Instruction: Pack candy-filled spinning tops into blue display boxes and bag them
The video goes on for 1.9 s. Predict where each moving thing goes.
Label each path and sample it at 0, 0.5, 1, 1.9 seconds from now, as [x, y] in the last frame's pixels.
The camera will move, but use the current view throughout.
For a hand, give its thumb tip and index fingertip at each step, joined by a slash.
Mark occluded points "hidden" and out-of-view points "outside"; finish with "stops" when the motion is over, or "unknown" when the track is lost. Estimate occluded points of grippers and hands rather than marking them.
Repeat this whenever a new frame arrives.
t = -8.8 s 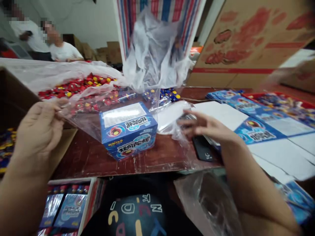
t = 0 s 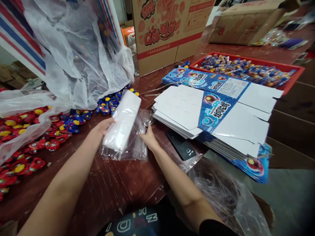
folded stack of plastic bags: [122, 122] [150, 122] [149, 137] [148, 123]
loose clear plastic bag: hidden [165, 118] [126, 74] [130, 124]
left hand: [119, 118]/[119, 122] [146, 120]/[147, 123] [148, 118]/[150, 120] [125, 117]/[124, 108]

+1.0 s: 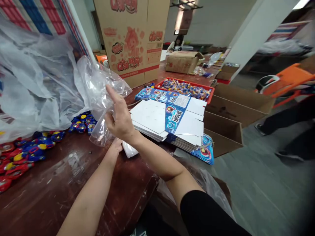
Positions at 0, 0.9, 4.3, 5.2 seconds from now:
folded stack of plastic bags: [129, 148] [128, 139] stops
loose clear plastic bag: [101, 95] [110, 134] [128, 137] [128, 137]
folding display box with blue panel: [170, 118] [170, 118] outside outside
left hand: [126, 130]/[128, 131] [103, 131]/[102, 123] outside outside
right hand: [110, 108]/[104, 87] [180, 139]/[178, 130] outside [63, 198]/[58, 171]

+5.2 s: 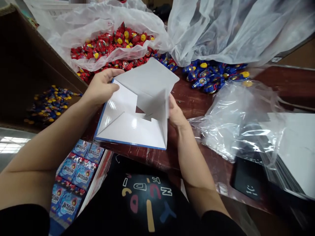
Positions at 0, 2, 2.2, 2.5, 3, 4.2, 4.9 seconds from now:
folding display box with blue panel: [138, 108] [125, 99] [131, 104] [130, 90] [132, 99] [139, 104] [101, 115]
brown carton of candy tubes: [37, 79] [37, 79] [37, 79] [37, 79] [37, 79] [0, 81] outside
left hand: [119, 90]/[125, 74] [102, 138]/[100, 127] [115, 133]/[121, 122] [114, 111]/[106, 96] [127, 96]/[124, 95] [87, 111]/[82, 107] [76, 130]/[66, 130]
right hand: [162, 108]/[167, 88] [159, 120]/[166, 110] [148, 125]/[149, 114] [143, 113]/[146, 115] [144, 115]/[148, 104] [126, 108]/[128, 103] outside

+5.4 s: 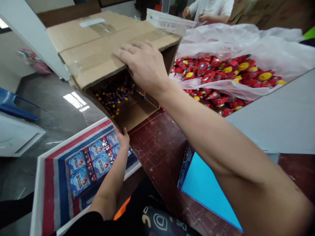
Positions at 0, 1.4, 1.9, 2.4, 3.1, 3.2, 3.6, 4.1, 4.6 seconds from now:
brown carton of candy tubes: [116, 72] [120, 75] [136, 76] [123, 75] [166, 103] stops
red spinning top toy: hidden hidden hidden hidden [215, 148] [226, 155] [235, 166] [241, 168] [229, 168]
blue candy tube with yellow cap: hidden hidden hidden hidden hidden hidden [157, 138] [184, 145] [195, 159]
right hand: [129, 50]/[121, 54] [124, 65]/[111, 55] [163, 113]/[163, 106] [163, 111]/[164, 103] [222, 147]/[209, 135] [234, 154]/[223, 145] [223, 168]/[233, 157] [228, 173]/[243, 164] [218, 170]/[226, 164]

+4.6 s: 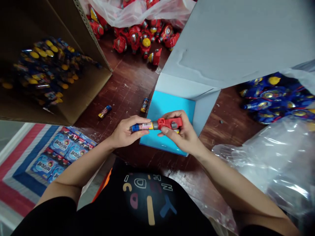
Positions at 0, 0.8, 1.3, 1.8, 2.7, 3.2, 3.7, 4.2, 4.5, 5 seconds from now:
folding display box with blue panel: [180, 105] [180, 105] [180, 105] [177, 108] [174, 101] [179, 99] [179, 97] [178, 98] [155, 82] [143, 78]
red spinning top toy: [170, 124] [182, 153] [181, 137] [176, 96] [161, 87] [166, 92] [161, 85] [165, 86] stops
blue candy tube with yellow cap: [142, 127] [157, 144] [154, 137] [162, 97] hidden hidden hidden hidden hidden hidden
blue candy tube with yellow cap: [145, 105] [145, 105] [145, 105] [145, 105] [145, 105] [145, 105] [145, 105] [145, 105] [115, 105] [102, 99]
left hand: [148, 133]/[151, 122] [160, 151]/[159, 142] [162, 143]/[159, 139] [173, 149]/[176, 143] [179, 142]/[181, 137] [182, 142]/[182, 136] [183, 144]/[184, 138] [144, 109]/[144, 100] [118, 110]/[115, 102] [108, 99]/[96, 90]
right hand: [161, 130]/[168, 121] [172, 155]/[174, 147] [183, 166]/[177, 116] [174, 101]/[184, 81] [176, 86]/[164, 82] [176, 88]/[167, 87] [167, 86]/[162, 76] [213, 94]/[226, 83] [174, 89]/[175, 83] [190, 60]/[185, 57]

